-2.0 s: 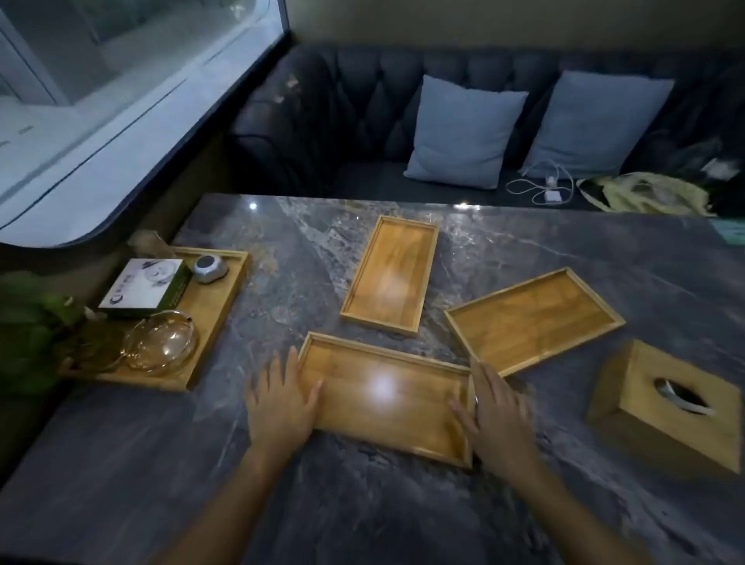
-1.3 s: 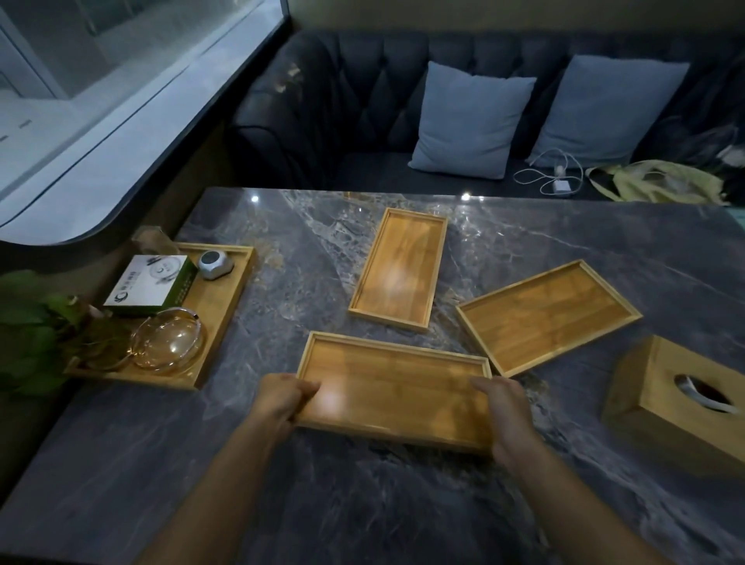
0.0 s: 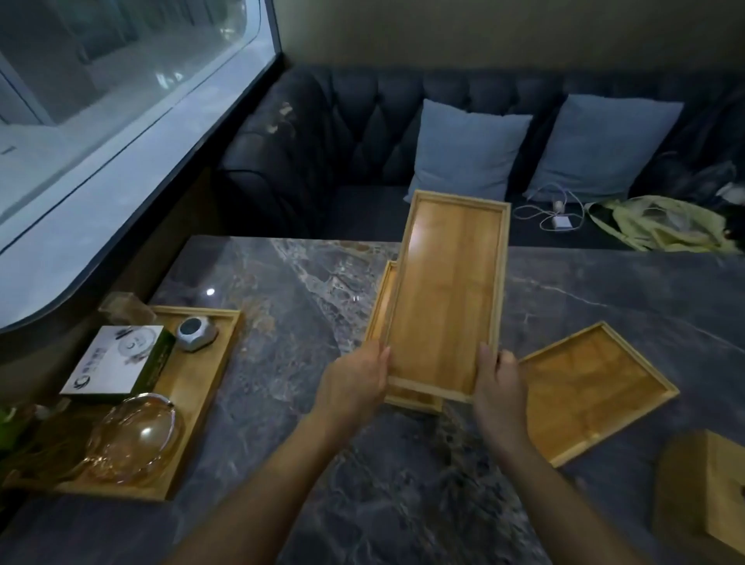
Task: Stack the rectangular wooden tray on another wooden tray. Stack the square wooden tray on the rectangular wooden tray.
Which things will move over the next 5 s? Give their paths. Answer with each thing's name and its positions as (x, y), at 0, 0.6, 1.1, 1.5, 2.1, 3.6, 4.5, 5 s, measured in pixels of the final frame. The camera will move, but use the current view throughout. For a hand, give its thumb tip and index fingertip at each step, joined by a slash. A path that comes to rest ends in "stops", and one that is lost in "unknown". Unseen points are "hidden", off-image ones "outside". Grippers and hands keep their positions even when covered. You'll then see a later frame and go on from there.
rectangular wooden tray: (447, 291) (405, 324) (406, 326) (405, 326) (406, 328) (395, 399) stops
wide wooden tray: (588, 391) (588, 391) (588, 391) (588, 391) (588, 391) (537, 339) (404, 319) (403, 318)
left hand: (387, 344)/(378, 348) (361, 352)/(349, 361) (369, 382)/(361, 358) (348, 388)/(353, 380) (351, 390)/(352, 384) (481, 339)/(467, 356) (359, 339)/(344, 356) (356, 397)/(358, 374)
right hand: (488, 341)/(474, 360) (440, 352)/(448, 363) (427, 359)/(444, 350) (434, 412)/(434, 397) (449, 435)/(443, 418) (568, 384)/(549, 398) (438, 346)/(443, 351) (419, 413)/(428, 388)

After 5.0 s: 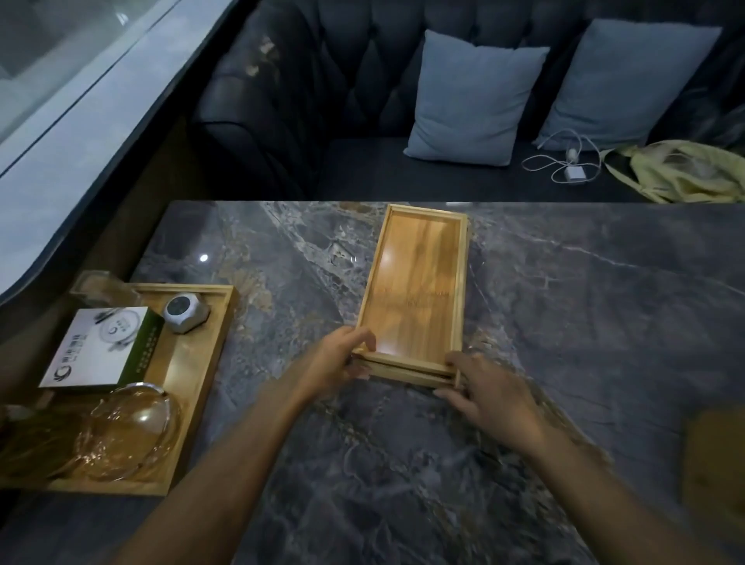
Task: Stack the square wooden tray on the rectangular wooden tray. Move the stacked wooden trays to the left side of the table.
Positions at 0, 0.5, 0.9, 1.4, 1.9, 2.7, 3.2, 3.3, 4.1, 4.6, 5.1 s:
rectangular wooden tray: (405, 381) (405, 381) (405, 381) (405, 381) (405, 381) (405, 381) (426, 392) (428, 394) hidden hidden hidden
wide wooden tray: (416, 287) (425, 290) (424, 290) (422, 291) (422, 289) (427, 291) (422, 290) (422, 291) (404, 352) (368, 362) (280, 378)
left hand: (367, 374)/(369, 350) (371, 369)/(370, 350) (369, 370)/(369, 350) (372, 369)/(367, 350) (372, 368)/(367, 350) (374, 374)/(370, 349) (371, 326)/(376, 331) (369, 327)/(375, 334) (351, 360)/(365, 359) (310, 367)/(325, 362) (211, 418)/(222, 415)
right hand: (438, 390)/(446, 363) (468, 385)/(458, 373) (460, 379)/(458, 363) (455, 386)/(454, 365) (456, 383)/(455, 368) (462, 386)/(454, 359) (473, 333)/(447, 338) (461, 341)/(440, 350) (446, 363)/(442, 350) (411, 371)/(397, 356) (320, 384)/(319, 367)

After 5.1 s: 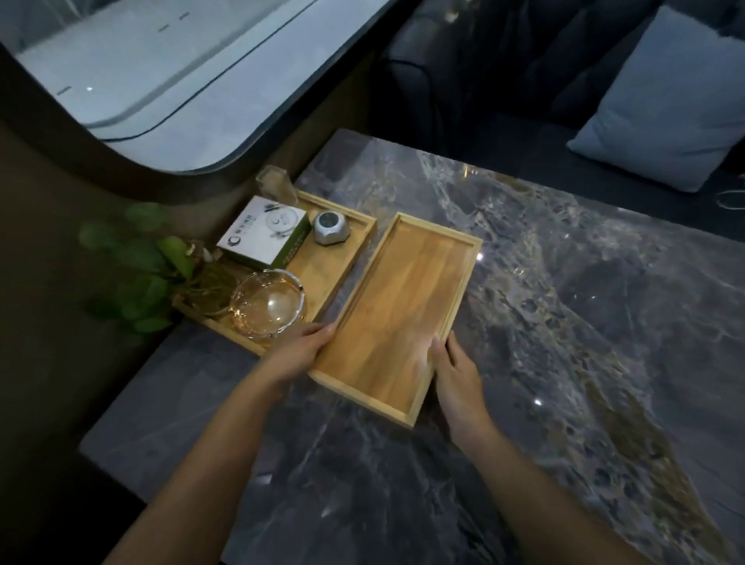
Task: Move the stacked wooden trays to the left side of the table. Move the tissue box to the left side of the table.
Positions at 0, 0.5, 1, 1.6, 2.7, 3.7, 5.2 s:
wide wooden tray: (398, 315) (402, 313) (390, 313) (377, 305) (373, 306) (382, 308) (382, 308)
left hand: (336, 323)/(340, 325) (338, 374)/(340, 389) (336, 376)/(335, 388) (320, 371)/(317, 374) (300, 361)/(287, 349) (317, 314)/(297, 307) outside
right hand: (435, 335)/(434, 321) (468, 240)/(467, 245) (458, 245)/(451, 242) (441, 242)/(442, 241) (390, 330)/(394, 337) (431, 346)/(451, 322) outside

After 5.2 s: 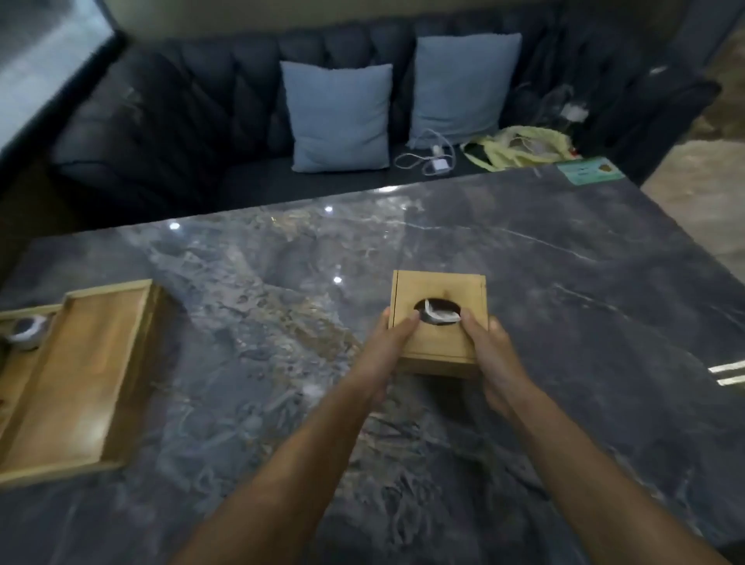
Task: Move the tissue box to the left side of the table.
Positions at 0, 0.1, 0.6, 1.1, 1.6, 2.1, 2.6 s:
wooden tissue box: (438, 319) (387, 306) outside outside outside outside outside
left hand: (423, 314)/(420, 309) (369, 304)/(369, 297) outside outside outside outside outside
right hand: (459, 308)/(458, 305) (406, 290)/(408, 288) (5, 411)/(33, 391) outside outside outside outside

